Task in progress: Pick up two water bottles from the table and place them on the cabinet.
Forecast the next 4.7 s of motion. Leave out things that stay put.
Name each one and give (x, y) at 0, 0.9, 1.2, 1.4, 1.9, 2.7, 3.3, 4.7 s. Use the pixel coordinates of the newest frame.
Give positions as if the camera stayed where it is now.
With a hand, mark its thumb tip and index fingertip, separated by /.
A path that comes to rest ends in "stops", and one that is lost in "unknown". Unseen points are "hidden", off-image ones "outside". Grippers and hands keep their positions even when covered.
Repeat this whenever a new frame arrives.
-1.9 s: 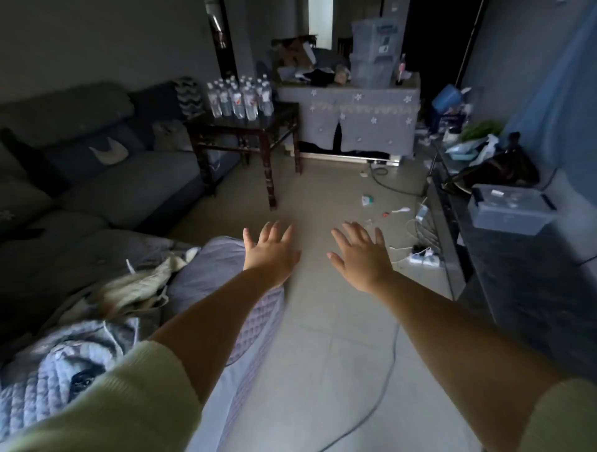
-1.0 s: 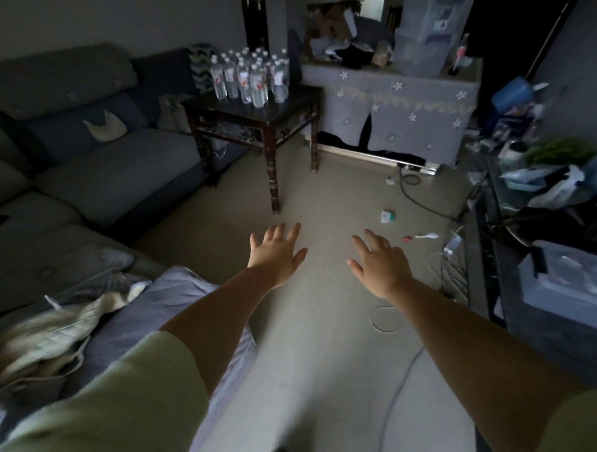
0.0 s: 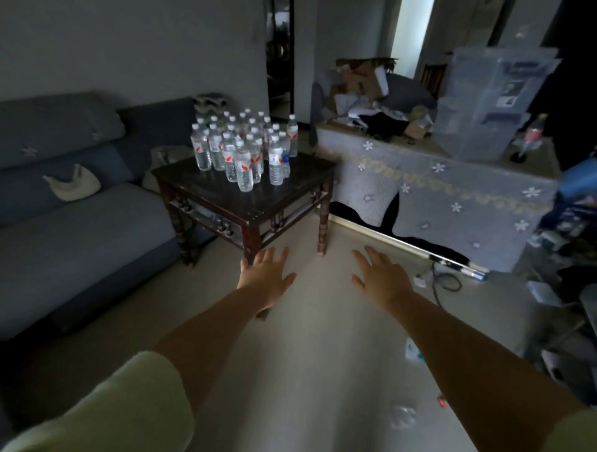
clear water bottle with red label: (276, 162) (276, 162) (276, 162) (276, 162) (272, 159) (284, 160) (335, 146) (486, 223)
clear water bottle with blue label: (285, 157) (285, 157) (285, 157) (285, 157) (280, 153) (298, 154) (357, 147) (459, 241)
left hand: (294, 270)/(285, 242) (276, 169)/(266, 160) (280, 161)/(267, 154) (284, 162)/(266, 158) (283, 157)/(263, 159) (292, 157)/(279, 160) (341, 146)/(333, 146) (471, 219)/(488, 230)
right hand: (351, 272)/(355, 246) (311, 164)/(311, 154) (302, 157)/(300, 150) (301, 158)/(300, 152) (278, 160)/(278, 152) (295, 156)/(296, 151) (349, 146)/(359, 144) (459, 237)/(471, 251)

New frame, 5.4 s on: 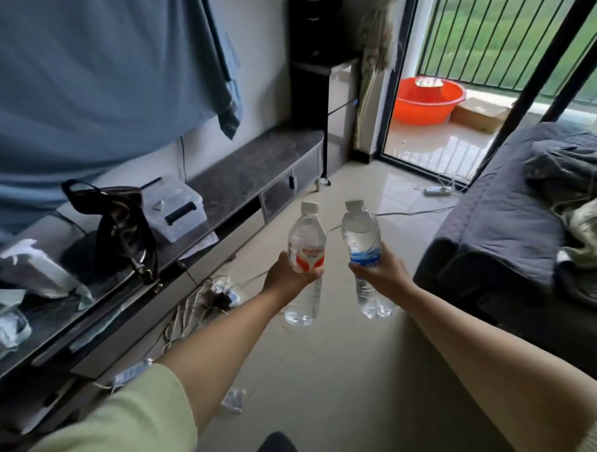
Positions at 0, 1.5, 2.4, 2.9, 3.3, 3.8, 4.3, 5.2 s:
clear water bottle with red label: (305, 264) (334, 101) (294, 79) (284, 95) (282, 104) (283, 104) (288, 76) (288, 76)
clear water bottle with blue label: (366, 259) (362, 90) (311, 76) (295, 94) (290, 101) (291, 100) (294, 79) (294, 79)
left hand: (324, 269)/(311, 258) (340, 111)/(335, 112) (299, 91)/(292, 93) (291, 106)/(282, 109) (288, 112)/(278, 115) (290, 115)/(274, 118) (281, 93)/(275, 94) (284, 82)/(274, 89)
right hand: (350, 265)/(360, 248) (356, 104)/(359, 98) (309, 90)/(311, 88) (293, 107)/(294, 106) (286, 114)/(289, 111) (290, 114)/(290, 109) (296, 92)/(296, 91) (288, 84)/(284, 86)

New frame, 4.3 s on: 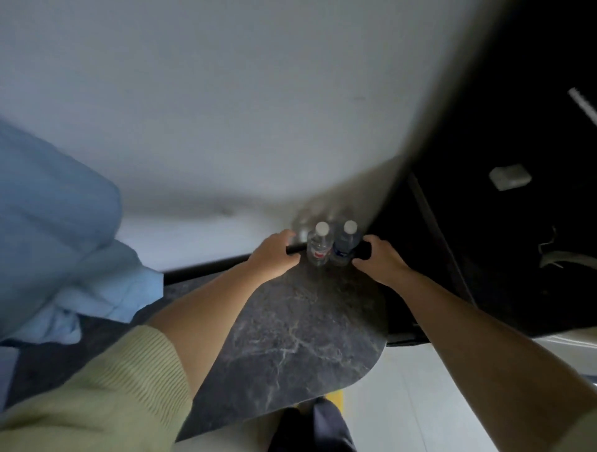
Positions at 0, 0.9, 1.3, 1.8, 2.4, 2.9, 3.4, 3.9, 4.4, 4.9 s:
left hand: (299, 254)/(294, 232) (262, 310)/(233, 294) outside unknown
right hand: (351, 261)/(364, 239) (299, 290)/(301, 265) outside/(155, 451) outside unknown

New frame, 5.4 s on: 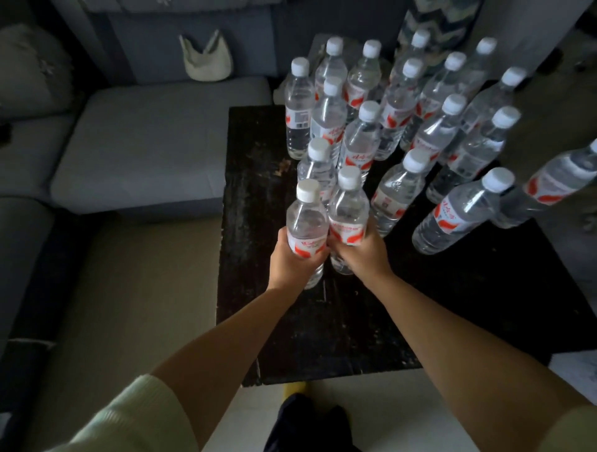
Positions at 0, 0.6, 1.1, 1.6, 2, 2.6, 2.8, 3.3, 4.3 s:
clear water bottle with red label: (307, 233) (448, 278) outside outside hidden hidden hidden hidden hidden
clear water bottle with red label: (347, 222) (519, 312) outside hidden hidden hidden hidden hidden hidden
left hand: (328, 251)/(304, 230) (454, 305)/(436, 266) outside outside unknown
right hand: (326, 238)/(344, 220) (487, 322)/(532, 319) outside unknown

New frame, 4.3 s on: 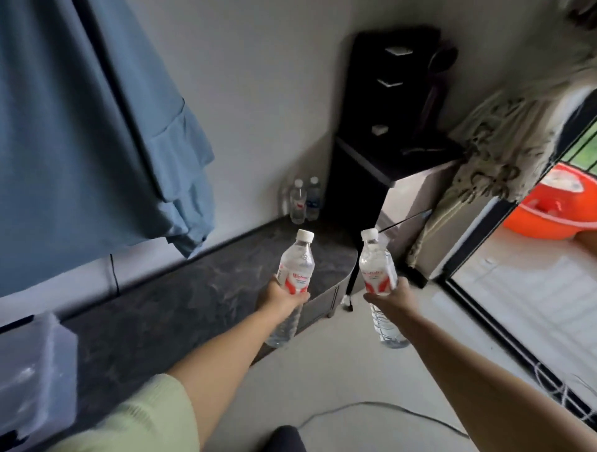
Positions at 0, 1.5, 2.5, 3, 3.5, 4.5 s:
clear water bottle with red label: (292, 287) (283, 209) (290, 195) (290, 195) (290, 195) hidden
clear water bottle with red label: (382, 287) (310, 212) (313, 193) (313, 193) (313, 193) hidden
left hand: (311, 293)/(291, 286) (292, 214)/(280, 209) (281, 166)/(278, 164) (285, 174)/(279, 174) (265, 235)/(249, 237) unknown
right hand: (363, 297)/(385, 289) (300, 215)/(312, 208) (316, 179)/(318, 176) (314, 178)/(311, 175) (287, 211)/(277, 211) outside

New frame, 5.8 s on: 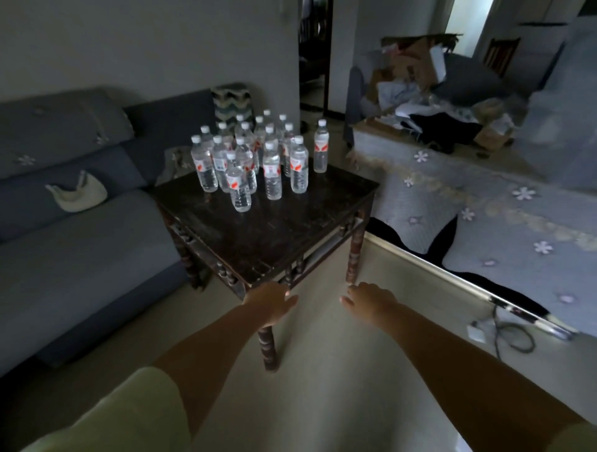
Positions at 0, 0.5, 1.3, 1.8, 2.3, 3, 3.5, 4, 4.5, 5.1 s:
clear water bottle with red label: (298, 166) (298, 166) (298, 166) (297, 159) (298, 163) (327, 155) (404, 158) (512, 189) outside outside
clear water bottle with red label: (321, 146) (321, 146) (321, 146) (319, 143) (323, 147) (364, 149) (451, 171) (574, 211) outside (540, 372)
left hand: (295, 296)/(283, 297) (328, 210)/(320, 217) (310, 172)/(290, 168) (307, 162)/(293, 161) (306, 165)/(291, 164) (336, 156)/(321, 156) (413, 163)/(408, 162) (524, 193)/(512, 195) outside (580, 361)/outside
right hand: (340, 296)/(351, 294) (360, 200)/(366, 205) (327, 160)/(334, 160) (313, 153)/(319, 147) (317, 153)/(322, 152) (356, 154)/(362, 154) (440, 171)/(455, 176) (555, 208)/(575, 221) outside (550, 365)/(549, 392)

